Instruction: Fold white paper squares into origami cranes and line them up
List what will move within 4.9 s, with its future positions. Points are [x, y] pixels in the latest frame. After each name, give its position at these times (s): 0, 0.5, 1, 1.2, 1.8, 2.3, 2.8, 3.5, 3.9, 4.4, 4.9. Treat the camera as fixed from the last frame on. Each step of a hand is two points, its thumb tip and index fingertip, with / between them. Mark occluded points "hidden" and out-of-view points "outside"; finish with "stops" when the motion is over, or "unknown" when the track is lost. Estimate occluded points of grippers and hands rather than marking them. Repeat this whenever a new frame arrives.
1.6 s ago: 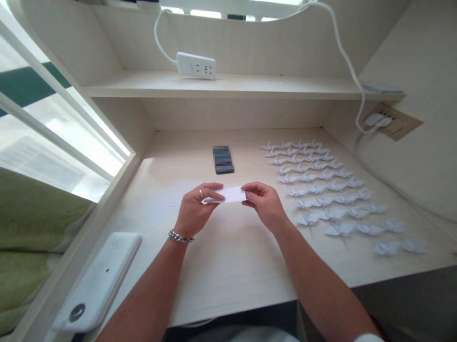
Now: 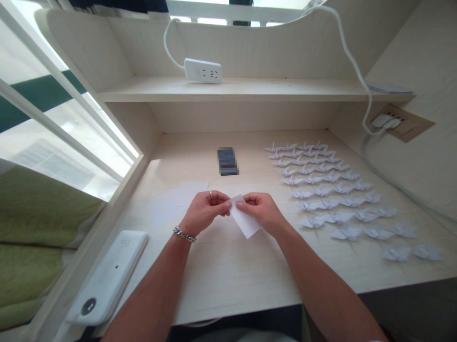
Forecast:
folded white paper square: [244, 218] [245, 218] [245, 218] [244, 218] [244, 218] [243, 218] [244, 218] [245, 217] [243, 213] [240, 209] [239, 210]
left hand: [234, 205]/[231, 204] [235, 208]/[234, 205] [236, 207]/[234, 207] [238, 205]/[236, 207] [239, 200]/[235, 207] [240, 199]/[234, 207] [240, 200]/[235, 208] [239, 201]/[234, 208] [237, 199]/[232, 205] stops
right hand: [237, 204]/[234, 203] [238, 205]/[234, 205] [238, 203]/[235, 204] [237, 201]/[238, 204] [239, 197]/[237, 203] [240, 197]/[237, 203] [239, 197]/[237, 202] [246, 190]/[244, 196] [242, 193]/[241, 199] [242, 193]/[243, 205] [240, 195]/[241, 204]

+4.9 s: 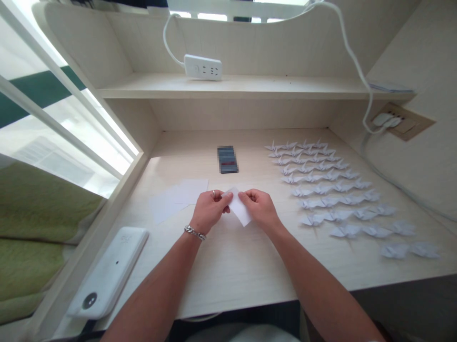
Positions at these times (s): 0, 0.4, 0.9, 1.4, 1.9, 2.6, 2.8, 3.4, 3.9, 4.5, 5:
folded white paper square: [239, 207] [237, 214] [235, 208] [237, 220] [246, 215] [239, 198] [240, 211] [242, 213] [233, 199] [228, 198] [238, 212]
left hand: [235, 194]/[230, 205] [235, 197]/[233, 203] [231, 195]/[227, 207] [235, 210]/[236, 215] [218, 202]/[217, 206] [234, 196]/[232, 198] [235, 200]/[232, 203] [236, 197]/[233, 201] [228, 191]/[224, 193] [226, 194]/[222, 191] [238, 199]/[238, 200]
right hand: [239, 193]/[240, 202] [236, 200]/[236, 208] [240, 197]/[239, 204] [239, 209]/[241, 216] [248, 205]/[248, 210] [246, 192]/[246, 197] [240, 199]/[240, 200] [239, 199]/[239, 203] [237, 201]/[237, 200] [238, 205]/[236, 200] [240, 198]/[240, 201]

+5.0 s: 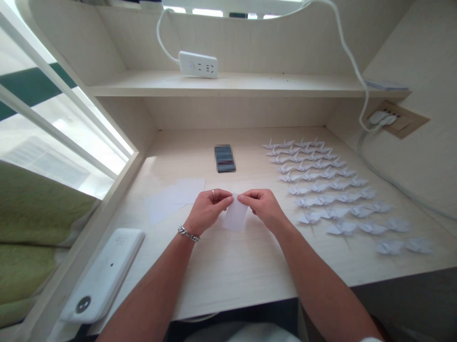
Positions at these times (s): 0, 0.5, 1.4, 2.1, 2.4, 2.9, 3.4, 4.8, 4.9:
folded white paper square: [236, 212] [236, 216] [231, 200] [229, 195] [226, 192] [227, 205] [228, 208] [238, 204] [239, 203]
left hand: [235, 199]/[235, 200] [234, 198]/[233, 204] [229, 192]/[224, 194] [228, 195]/[222, 191] [228, 196]/[222, 191] [228, 203]/[225, 202] [233, 200]/[233, 199] [237, 198]/[238, 192] [239, 201]/[242, 197]
right hand: [237, 197]/[237, 201] [237, 200]/[237, 205] [232, 205]/[239, 211] [233, 205]/[235, 202] [235, 199]/[238, 198] [237, 201]/[238, 194] [236, 200]/[238, 197] [233, 196]/[229, 191] [236, 193]/[230, 192]

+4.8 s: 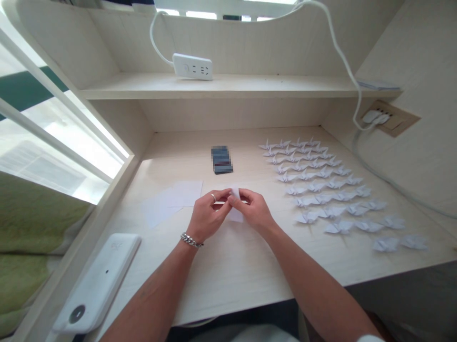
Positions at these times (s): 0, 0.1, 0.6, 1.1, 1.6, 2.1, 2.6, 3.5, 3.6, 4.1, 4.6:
folded white paper square: [235, 206] [236, 205] [239, 211] [238, 212] [236, 212] stops
left hand: [234, 200]/[235, 194] [237, 203]/[239, 198] [231, 201]/[229, 199] [221, 207]/[227, 197] [226, 207]/[229, 199] [228, 206]/[231, 200] [227, 204]/[227, 201] [227, 204]/[228, 201] [227, 202]/[229, 200] [227, 199]/[227, 195] [227, 196]/[226, 191]
right hand: [230, 198]/[227, 193] [233, 195]/[228, 194] [234, 198]/[229, 199] [231, 200]/[229, 202] [230, 202]/[227, 205] [232, 202]/[229, 205] [232, 205]/[229, 200] [230, 204]/[231, 204] [230, 203]/[231, 204] [230, 199]/[229, 201] [229, 204]/[232, 200]

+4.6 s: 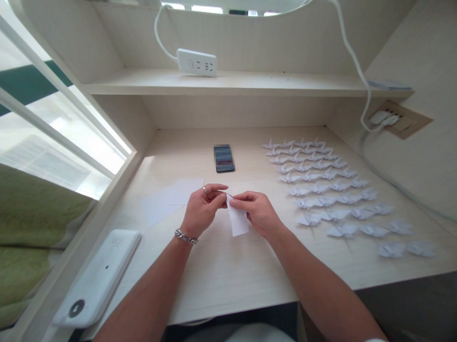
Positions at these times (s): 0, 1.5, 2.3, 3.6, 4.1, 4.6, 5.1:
folded white paper square: [238, 216] [236, 218] [237, 219] [232, 206] [237, 208] [239, 213] [239, 215]

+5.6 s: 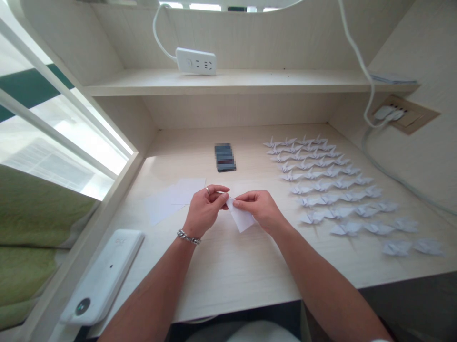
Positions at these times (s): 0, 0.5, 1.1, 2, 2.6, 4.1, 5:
folded white paper square: [241, 215] [241, 215] [241, 216] [242, 215] [242, 216] [242, 212] [237, 196]
left hand: [231, 195]/[229, 192] [230, 195]/[230, 191] [234, 199]/[228, 191] [232, 197]/[227, 191] [235, 198]/[232, 203] [233, 194]/[231, 201] [226, 188]/[229, 196]
right hand: [232, 203]/[233, 202] [233, 203]/[234, 202] [233, 203]/[233, 202] [232, 202]/[234, 201] [234, 202]/[233, 203] [235, 199]/[238, 206] [244, 186]/[246, 189]

